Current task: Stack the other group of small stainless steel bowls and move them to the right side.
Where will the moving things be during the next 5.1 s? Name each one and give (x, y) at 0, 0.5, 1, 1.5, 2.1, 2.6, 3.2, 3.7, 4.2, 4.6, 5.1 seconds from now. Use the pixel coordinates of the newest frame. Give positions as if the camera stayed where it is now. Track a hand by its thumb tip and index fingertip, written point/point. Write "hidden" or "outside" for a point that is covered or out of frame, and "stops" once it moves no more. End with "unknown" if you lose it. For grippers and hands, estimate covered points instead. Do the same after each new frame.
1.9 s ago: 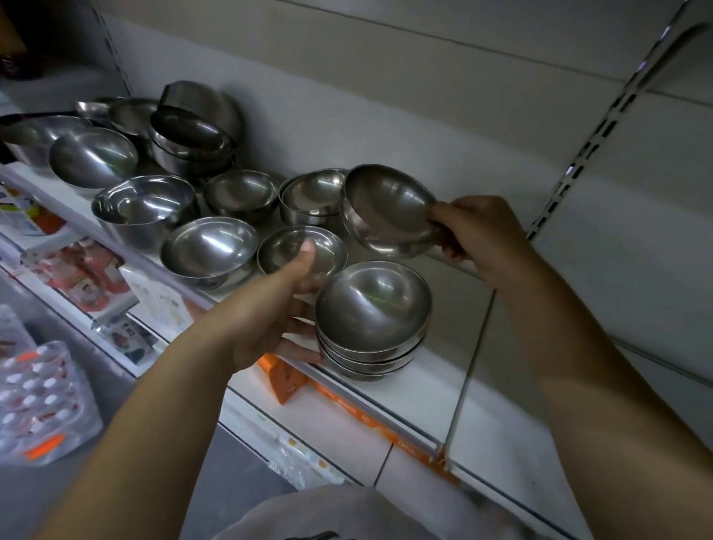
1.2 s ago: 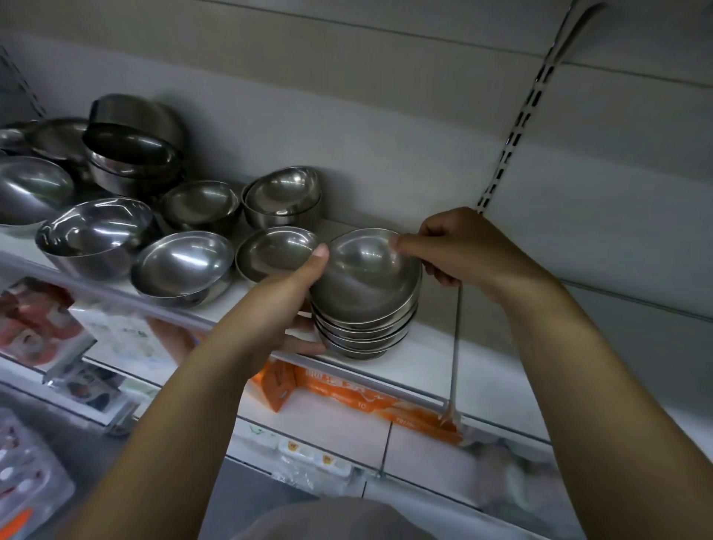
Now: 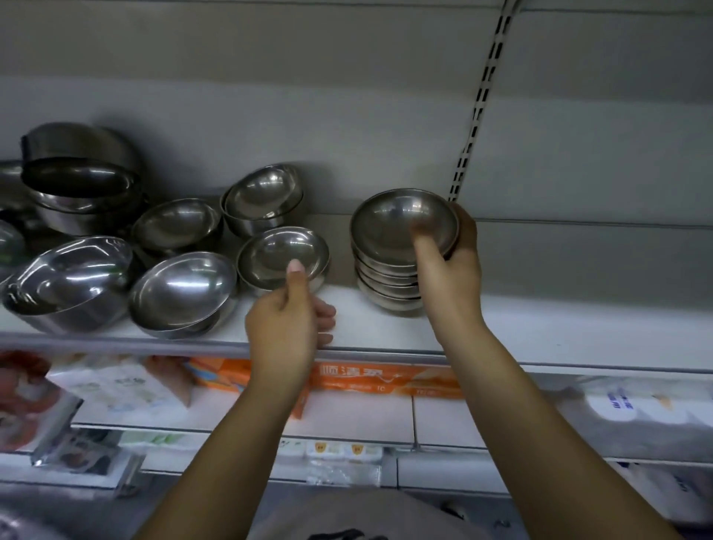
stack of small steel bowls: (399, 278) (397, 276) (397, 278) (403, 279) (399, 280) (542, 283) outside outside outside outside outside
small steel bowl: (403, 228) (402, 226) (400, 226) (401, 260) hidden hidden hidden hidden hidden hidden hidden
small steel bowl: (283, 261) (290, 263) (297, 181) (401, 210) (401, 212) (557, 208) outside outside outside outside outside
left hand: (294, 262)/(329, 306) (272, 272)/(292, 311) (267, 212)/(292, 240) (357, 199)/(359, 249) (358, 194)/(387, 207) (516, 174)/(531, 192) outside outside outside outside outside
right hand: (410, 219)/(441, 201) (418, 217)/(431, 204) (424, 205)/(444, 194) (442, 193)/(432, 196) (437, 199)/(433, 207) (617, 198)/(574, 203) outside outside outside outside outside

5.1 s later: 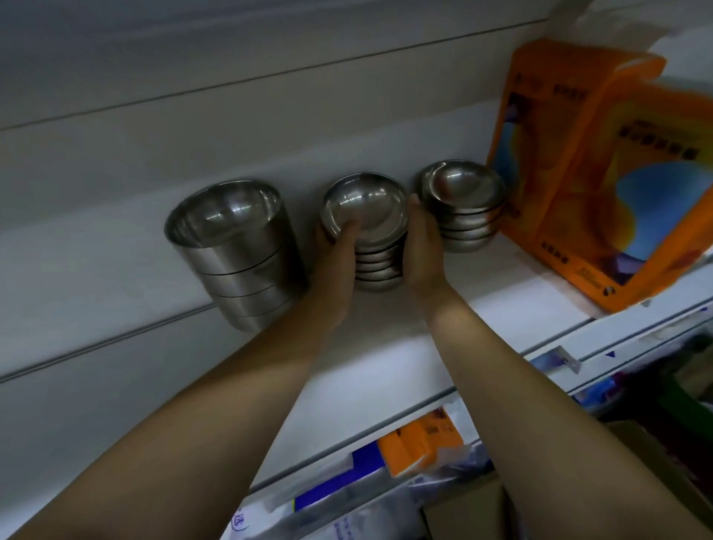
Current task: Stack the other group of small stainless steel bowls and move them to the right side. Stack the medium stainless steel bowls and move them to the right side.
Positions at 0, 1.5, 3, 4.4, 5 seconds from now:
stack of small steel bowls: (377, 272) (277, 340) hidden hidden hidden
small steel bowl: (365, 212) (263, 284) hidden hidden hidden
left hand: (356, 222)/(341, 215) (96, 483)/(99, 435) unknown
right hand: (405, 198)/(389, 207) (185, 431)/(241, 387) outside outside outside

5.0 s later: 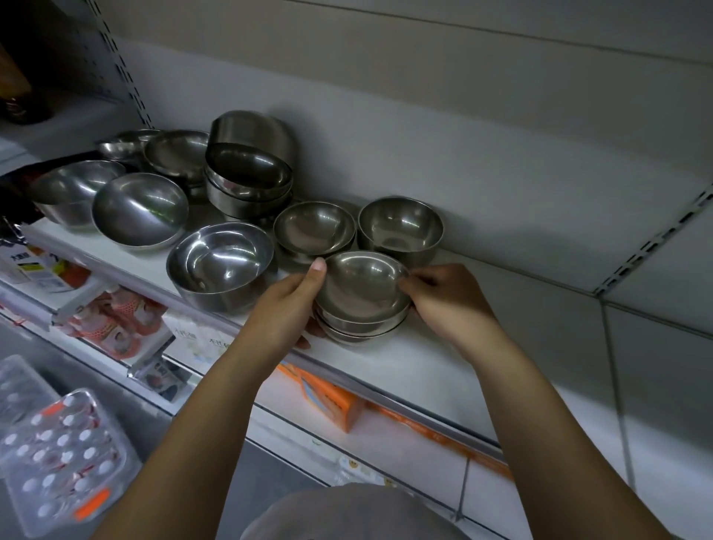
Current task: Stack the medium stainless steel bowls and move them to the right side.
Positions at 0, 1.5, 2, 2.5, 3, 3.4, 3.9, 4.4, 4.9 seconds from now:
medium steel bowl: (360, 328) (285, 358) (318, 337) (335, 328) (350, 322) (333, 300) (152, 223) (126, 227) (135, 240)
medium steel bowl: (361, 289) (283, 315) (318, 298) (336, 317) (350, 309) (329, 289) (118, 205) (93, 209) (102, 222)
medium steel bowl: (314, 232) (312, 228) (327, 224) (341, 272) (347, 264) (334, 230) (162, 148) (135, 170) (142, 189)
left hand: (322, 258)/(334, 279) (224, 307)/(241, 312) (265, 291)/(275, 290) (278, 259)/(299, 297) (294, 257)/(310, 293) (275, 242)/(296, 267) (70, 143)/(104, 187) (61, 163)/(89, 163) (76, 182)/(84, 167)
right hand: (403, 278)/(419, 303) (341, 232)/(350, 249) (381, 227)/(374, 245) (387, 249)/(389, 273) (396, 245)/(392, 271) (351, 225)/(358, 222) (142, 142)/(177, 152) (116, 160)/(156, 174) (135, 178)/(187, 193)

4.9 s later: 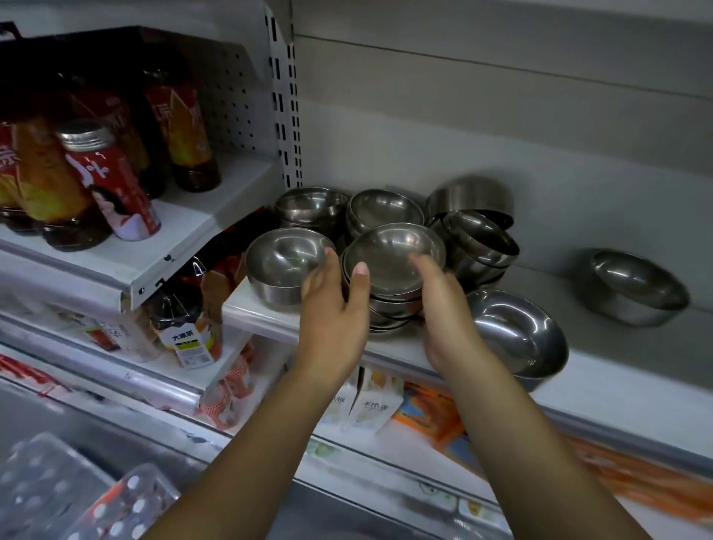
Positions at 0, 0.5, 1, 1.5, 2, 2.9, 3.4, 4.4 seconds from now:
medium steel bowl: (390, 317) (387, 325) (388, 325) (389, 319) (454, 303) outside outside outside
medium steel bowl: (392, 306) (390, 313) (389, 313) (390, 301) (460, 281) outside outside outside
medium steel bowl: (393, 262) (392, 266) (389, 264) (392, 255) (471, 219) outside outside outside
medium steel bowl: (387, 328) (387, 328) (387, 328) (388, 332) (466, 318) outside outside outside
left hand: (360, 264)/(329, 242) (355, 278)/(333, 251) (356, 282)/(337, 265) (344, 269)/(355, 277) (418, 201)/(425, 202) outside outside unknown
right hand: (407, 254)/(418, 260) (424, 253)/(409, 260) (436, 244)/(402, 253) (435, 238)/(401, 244) (529, 202)/(473, 209) unknown

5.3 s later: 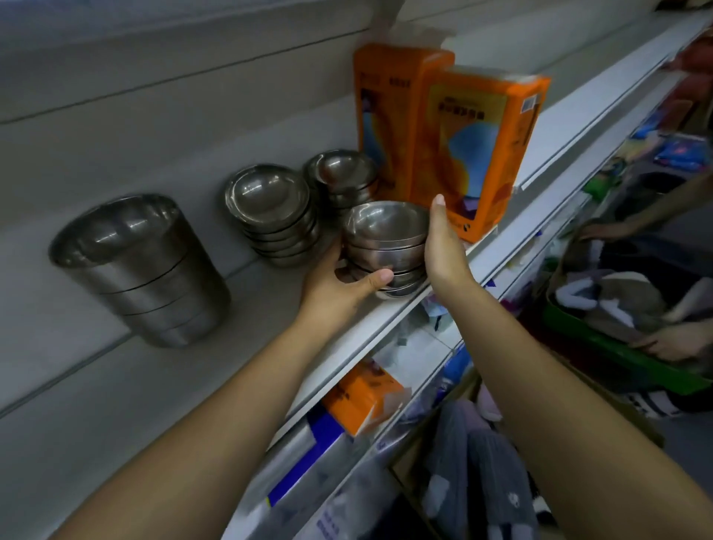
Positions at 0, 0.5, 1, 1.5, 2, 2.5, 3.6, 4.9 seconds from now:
medium steel bowl: (401, 283) (418, 237) (428, 229) (430, 226) (422, 228) (425, 226) (425, 231) (316, 402)
medium steel bowl: (389, 259) (407, 217) (414, 213) (416, 216) (422, 214) (420, 213) (408, 220) (311, 381)
medium steel bowl: (387, 225) (403, 190) (413, 183) (414, 182) (411, 183) (406, 184) (404, 189) (300, 352)
medium steel bowl: (399, 293) (409, 258) (417, 251) (419, 248) (414, 249) stops
left hand: (393, 276)/(366, 240) (406, 233)/(377, 205) (416, 231)/(375, 206) (420, 231)/(371, 208) (409, 209)/(373, 191) (416, 223)/(368, 184) (421, 233)/(369, 199) outside
right hand: (439, 193)/(415, 207) (427, 181)/(424, 181) (429, 184)/(426, 179) (433, 181)/(428, 175) (435, 177)/(426, 173) (432, 175)/(427, 180) (433, 182)/(421, 186) outside/(109, 523)

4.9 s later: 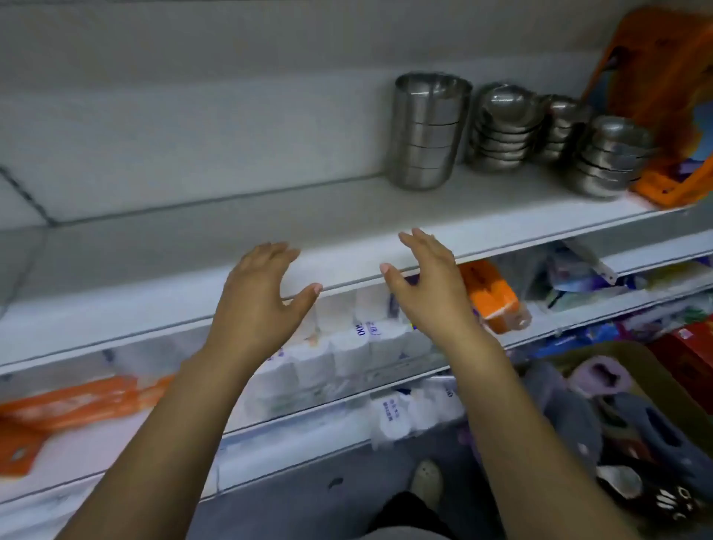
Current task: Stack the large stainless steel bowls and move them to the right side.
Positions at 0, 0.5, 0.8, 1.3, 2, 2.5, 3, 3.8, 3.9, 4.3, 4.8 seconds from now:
left hand: (318, 285)/(295, 257) outside outside outside outside outside outside outside outside outside outside
right hand: (386, 265)/(401, 235) (43, 340)/(54, 298) outside outside outside outside outside outside outside outside outside

